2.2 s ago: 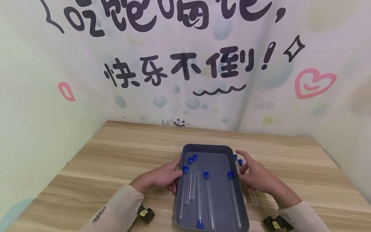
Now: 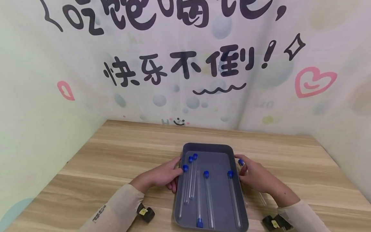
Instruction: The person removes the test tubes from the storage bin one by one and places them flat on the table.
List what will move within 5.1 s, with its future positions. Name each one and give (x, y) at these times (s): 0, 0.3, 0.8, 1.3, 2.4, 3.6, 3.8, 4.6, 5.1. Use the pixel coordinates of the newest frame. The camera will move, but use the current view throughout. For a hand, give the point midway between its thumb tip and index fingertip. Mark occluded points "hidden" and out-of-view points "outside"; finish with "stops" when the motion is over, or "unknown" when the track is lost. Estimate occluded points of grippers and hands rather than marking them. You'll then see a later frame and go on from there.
right hand: (234, 165) (233, 167) (233, 168) (234, 167) (236, 165) (210, 162) (209, 163) (206, 165) (202, 161)

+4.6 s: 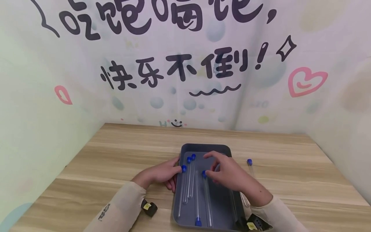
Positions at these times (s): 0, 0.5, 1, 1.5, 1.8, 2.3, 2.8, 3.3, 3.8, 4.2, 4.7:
clear test tube with blue cap: (208, 199) (208, 199) (208, 199) (208, 199) (206, 199) (208, 199) (209, 196) (209, 191) (209, 190) stops
right hand: (203, 165) (199, 161) (200, 167) (197, 171) (197, 171) (197, 172) (198, 169) (198, 165) stops

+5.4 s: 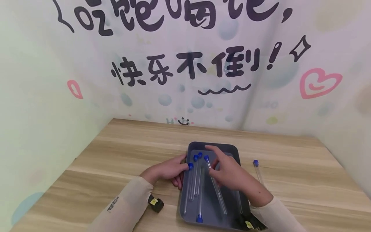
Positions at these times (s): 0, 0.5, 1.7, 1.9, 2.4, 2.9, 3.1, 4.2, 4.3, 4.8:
clear test tube with blue cap: (216, 185) (225, 184) (235, 185) (235, 184) (234, 185) (233, 186) (233, 186) (227, 199) stops
right hand: (206, 158) (213, 156) (222, 155) (223, 155) (222, 157) (221, 158) (220, 159) (216, 164) (215, 167) (213, 173)

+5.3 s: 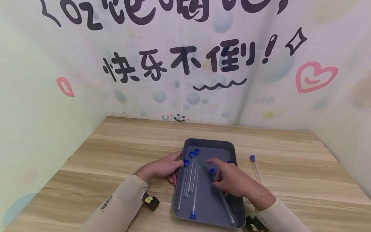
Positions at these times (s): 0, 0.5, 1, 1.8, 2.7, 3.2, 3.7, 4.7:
clear test tube with blue cap: (223, 197) (220, 197) (221, 198) (222, 196) (227, 183) (231, 179) (238, 172) (247, 174)
right hand: (209, 172) (209, 173) (208, 174) (209, 172) (216, 159) (221, 155) (232, 148) (240, 150)

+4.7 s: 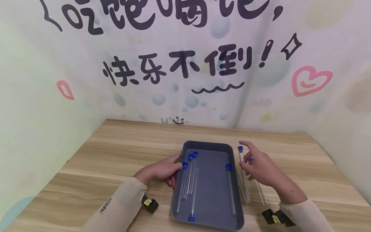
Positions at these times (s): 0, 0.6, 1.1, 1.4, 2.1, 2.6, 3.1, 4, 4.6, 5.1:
clear test tube with blue cap: (245, 175) (247, 177) (247, 180) (247, 181) (248, 183) stops
right hand: (238, 152) (239, 154) (239, 158) (239, 160) (238, 164) (238, 161) (235, 159) (223, 161) (215, 164) (206, 165)

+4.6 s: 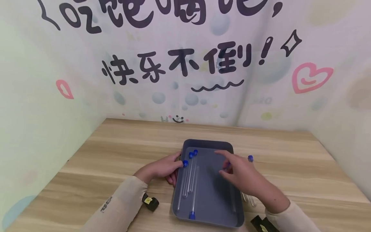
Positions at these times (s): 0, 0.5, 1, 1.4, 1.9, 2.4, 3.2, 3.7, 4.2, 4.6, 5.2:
clear test tube with blue cap: (231, 188) (231, 188) (231, 188) (231, 188) (231, 188) (231, 188) (230, 199) (227, 198) (226, 197) (225, 196) (223, 194)
right hand: (215, 163) (206, 163) (204, 168) (209, 169) (214, 168) (217, 168) (217, 171) (215, 170) (214, 168) (213, 166) (210, 167)

